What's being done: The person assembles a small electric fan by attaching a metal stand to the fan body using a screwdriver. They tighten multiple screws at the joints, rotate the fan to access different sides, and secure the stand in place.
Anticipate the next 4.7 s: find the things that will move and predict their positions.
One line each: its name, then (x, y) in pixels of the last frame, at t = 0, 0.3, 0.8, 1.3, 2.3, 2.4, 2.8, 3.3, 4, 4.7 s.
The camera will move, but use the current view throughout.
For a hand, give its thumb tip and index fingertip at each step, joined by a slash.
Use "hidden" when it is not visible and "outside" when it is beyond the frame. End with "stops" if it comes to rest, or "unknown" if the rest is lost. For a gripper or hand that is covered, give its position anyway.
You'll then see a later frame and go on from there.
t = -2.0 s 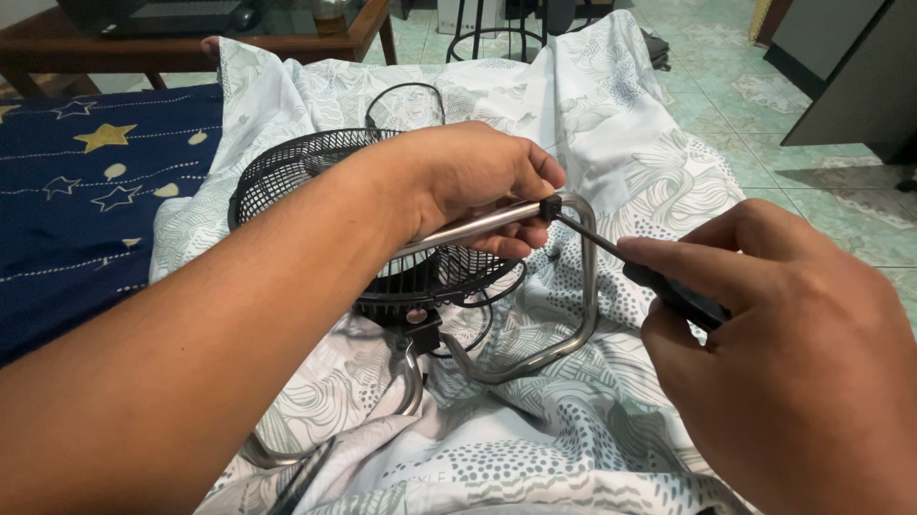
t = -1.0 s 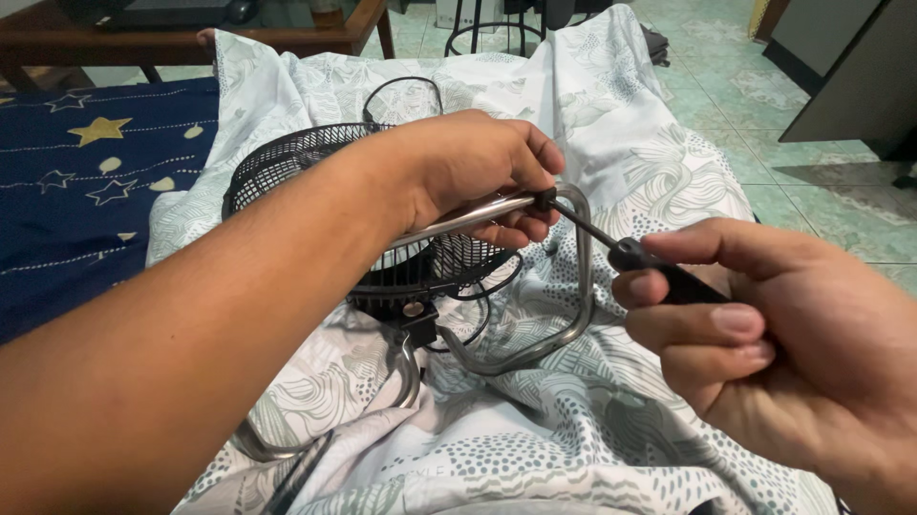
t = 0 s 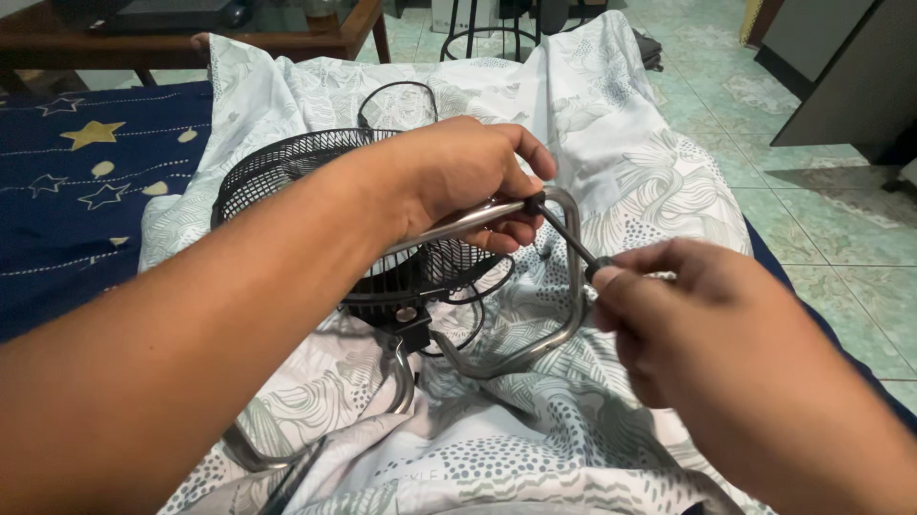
black-handled screwdriver: (599, 267) (610, 279) (606, 282) (601, 275) (591, 274) (602, 264) (615, 274) (616, 275) (619, 286) (601, 279)
left hand: (534, 180)/(549, 177) (535, 181)/(549, 173) (535, 181)/(547, 183) (534, 181)/(542, 179) (539, 188)/(548, 185) (536, 184)/(547, 187) (536, 183)/(543, 188) (533, 181)/(545, 191) (531, 181)/(540, 195) (538, 183)/(541, 211)
right hand: (627, 275)/(618, 288) (615, 284)/(608, 305) (608, 285)/(599, 310) (616, 279)/(584, 290) (596, 291)/(586, 281) (602, 269)/(574, 264) (612, 296)/(604, 301) (646, 243)/(613, 270) (631, 267)/(590, 288) (586, 277)/(557, 306)

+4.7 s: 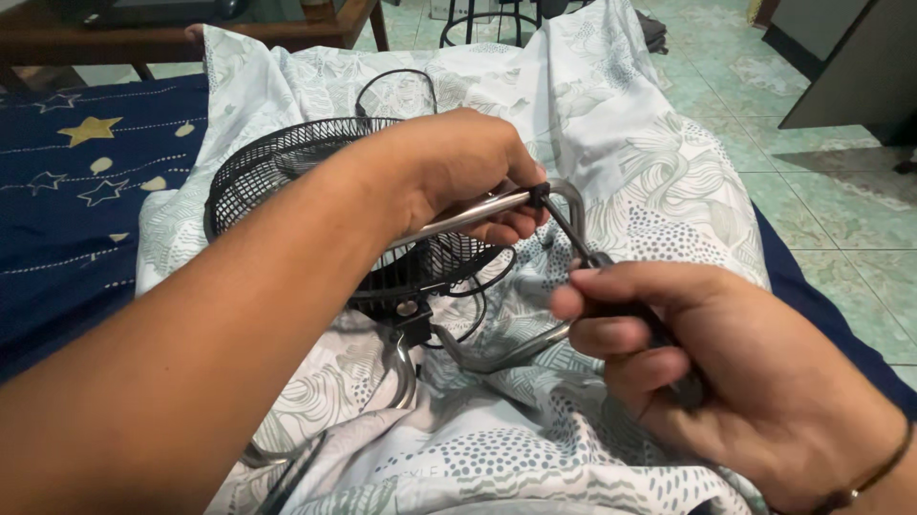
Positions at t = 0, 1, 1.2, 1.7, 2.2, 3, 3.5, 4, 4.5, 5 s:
black electric fan with metal stand: (388, 278) (387, 278) (387, 277) (389, 276) (384, 280) (382, 261) (362, 214) (355, 210) (366, 211) (309, 202)
black-handled screwdriver: (605, 269) (624, 288) (645, 256) (616, 244) (639, 255) (655, 294) (436, 357) (402, 358) (606, 286) (601, 273)
small black rubber foot: (417, 372) (417, 372) (417, 372) (417, 372) (417, 372) (417, 372) (417, 372) (467, 346) (520, 319) (544, 268)
left hand: (539, 172)/(543, 201) (531, 171)/(541, 196) (531, 171)/(542, 196) (533, 174)/(545, 193) (539, 176)/(549, 197) (527, 177)/(521, 178) (429, 61)/(433, 77) (435, 44)/(431, 61) (435, 56)/(436, 64) (492, 139)/(493, 112)
right hand: (589, 267)/(559, 297) (628, 261)/(613, 285) (649, 220)/(586, 248) (656, 220)/(663, 246) (649, 224)/(583, 229) (658, 254)/(605, 288) (466, 374)/(460, 363) (402, 374)/(411, 363) (549, 328)/(538, 302) (563, 274)/(550, 262)

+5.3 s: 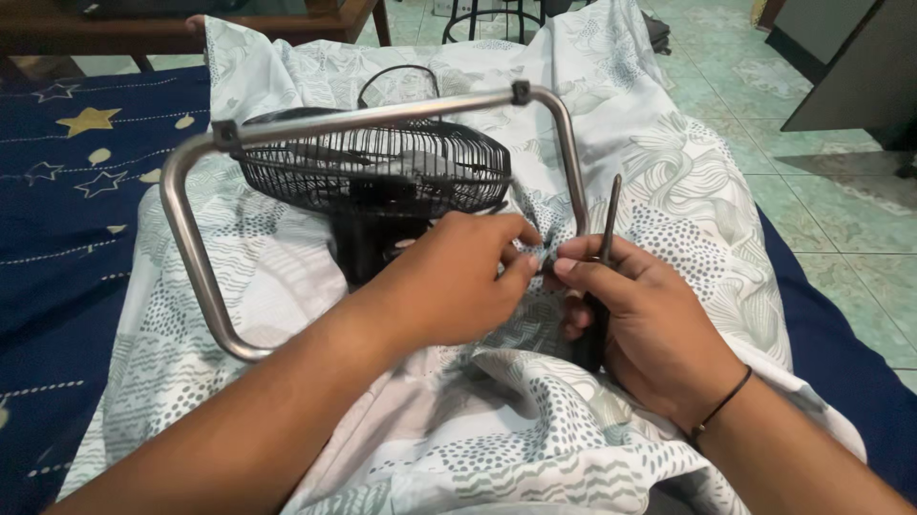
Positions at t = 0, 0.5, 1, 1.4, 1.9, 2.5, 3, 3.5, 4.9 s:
black electric fan with metal stand: (375, 200) (372, 202) (365, 209) (368, 225) (369, 222) (367, 223) (365, 226) (370, 224) (358, 215)
black-handled screwdriver: (603, 272) (665, 271) (595, 284) (619, 281) (617, 280) (629, 293) (701, 268) (694, 272) (667, 297)
small black rubber foot: (549, 265) (600, 245) (536, 244) (562, 237) (561, 241) (563, 247) (561, 250) (563, 250) (556, 255)
left hand: (529, 270)/(531, 249) (526, 244)/(528, 239) (526, 233)/(533, 226) (552, 244)/(557, 231) (556, 255)/(558, 230) (562, 258)/(563, 235) (566, 268)/(560, 241) (573, 268)/(562, 237) (560, 277)/(557, 251)
right hand: (568, 265)/(560, 262) (619, 249)/(613, 247) (551, 250)/(532, 249) (580, 248)/(575, 248) (584, 245)/(582, 271) (601, 257)/(582, 272) (703, 291)/(702, 261) (686, 295)/(680, 267) (664, 332)/(671, 284)

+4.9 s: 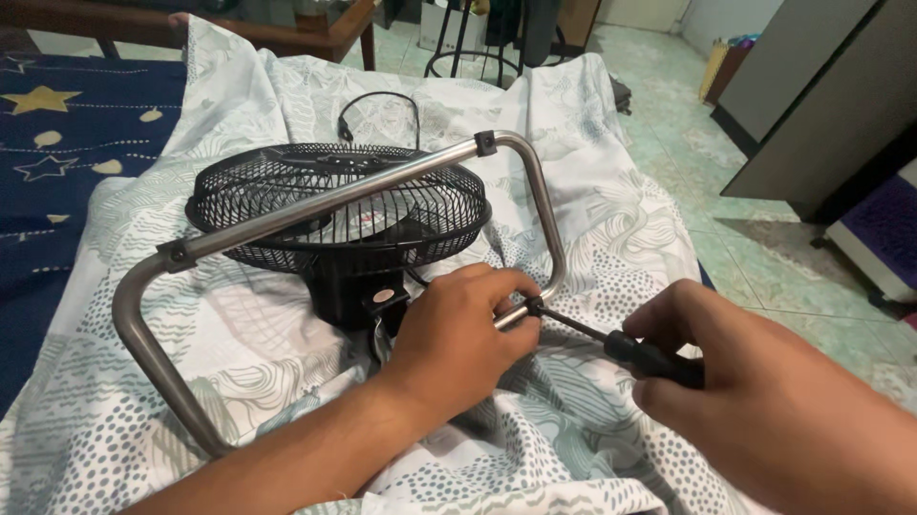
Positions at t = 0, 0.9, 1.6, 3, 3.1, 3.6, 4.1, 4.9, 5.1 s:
black-handled screwdriver: (630, 352) (605, 333) (619, 331) (601, 350) (604, 345) (614, 360) (614, 355) (630, 348) (630, 348)
small black rubber foot: (534, 305) (530, 297) (532, 295) (531, 295) (537, 287) (551, 328) (541, 315) hidden hidden
left hand: (533, 324)/(533, 298) (531, 315)/(528, 291) (531, 314)/(526, 288) (519, 309)/(512, 314) (525, 281)/(529, 310) (553, 309)/(551, 343) (550, 297)/(539, 335) (558, 299)/(539, 335) (558, 302)/(537, 340)
right hand: (627, 385)/(634, 340) (626, 352)/(650, 366) (610, 351)/(615, 337) (594, 374)/(610, 362) (588, 368)/(604, 343) (619, 389)/(636, 405) (609, 381)/(613, 367) (633, 374)/(643, 361) (623, 366)/(628, 341)

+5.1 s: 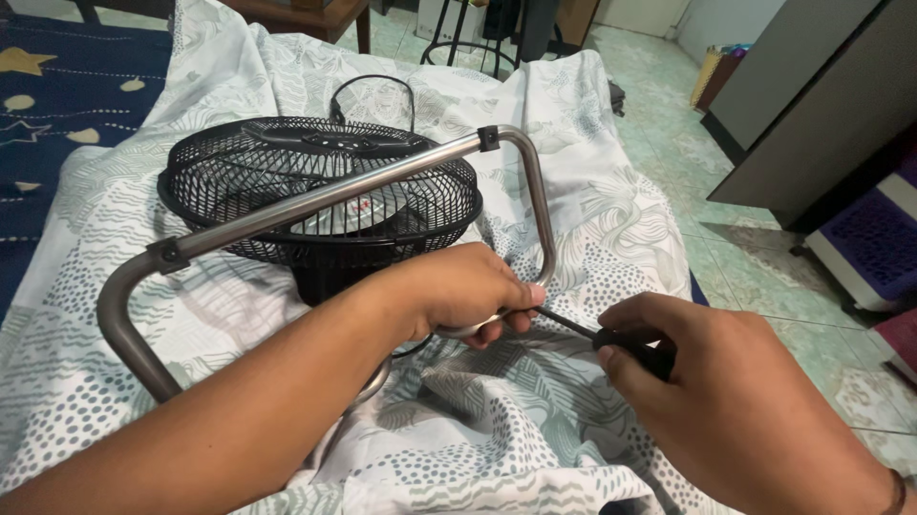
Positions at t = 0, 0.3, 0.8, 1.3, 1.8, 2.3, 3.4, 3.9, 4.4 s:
black-handled screwdriver: (610, 340) (600, 349) (596, 363) (607, 368) (609, 362) (605, 355) (613, 357) (599, 350) (581, 361)
left hand: (542, 292)/(519, 329) (540, 298)/(517, 336) (525, 301)/(520, 329) (524, 300)/(526, 323) (526, 300)/(523, 328) (527, 300)/(525, 329) (522, 299)/(522, 323) stops
right hand: (602, 358)/(609, 334) (604, 382)/(611, 360) (609, 375)/(609, 386) (609, 404)/(615, 379) (621, 400)/(620, 379) (614, 374)/(614, 366) (616, 397)/(614, 358) (608, 376)/(606, 360) (591, 379)/(604, 392)

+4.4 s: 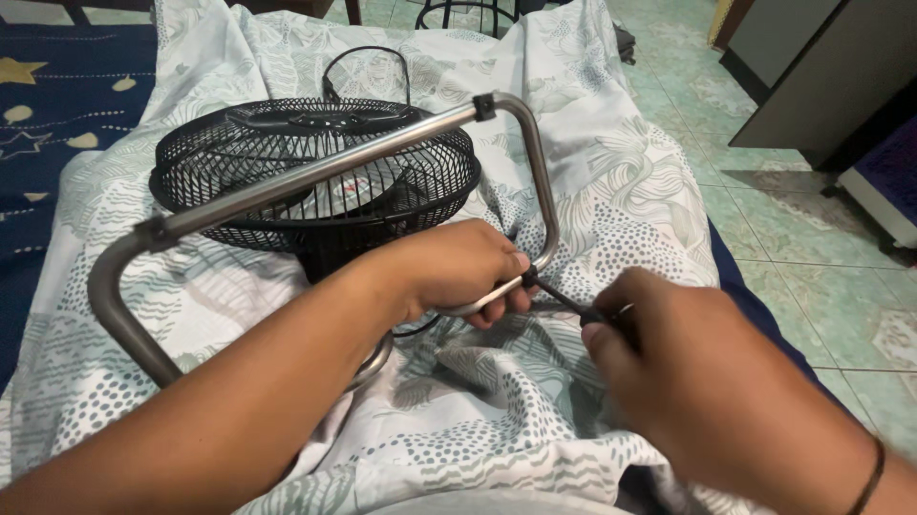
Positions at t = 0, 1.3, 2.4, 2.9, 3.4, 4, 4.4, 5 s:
black electric fan with metal stand: (324, 212) (321, 210) (289, 152) (289, 157) (367, 97) (392, 128) (390, 134) (398, 137)
black-handled screwdriver: (595, 316) (578, 320) (506, 241) (432, 257) stops
left hand: (526, 259)/(528, 295) (531, 248)/(534, 276) (417, 221)/(424, 183) (277, 81)/(288, 100) outside (85, 28)/(140, 63) (94, 26)/(149, 61) (237, 140)/(205, 113)
right hand: (603, 333)/(619, 345) (588, 346)/(588, 366) (506, 233)/(490, 232) (401, 238)/(461, 194) (565, 84)/(538, 106) (511, 78)/(497, 97) (513, 80)/(522, 101) (518, 79)/(508, 100)

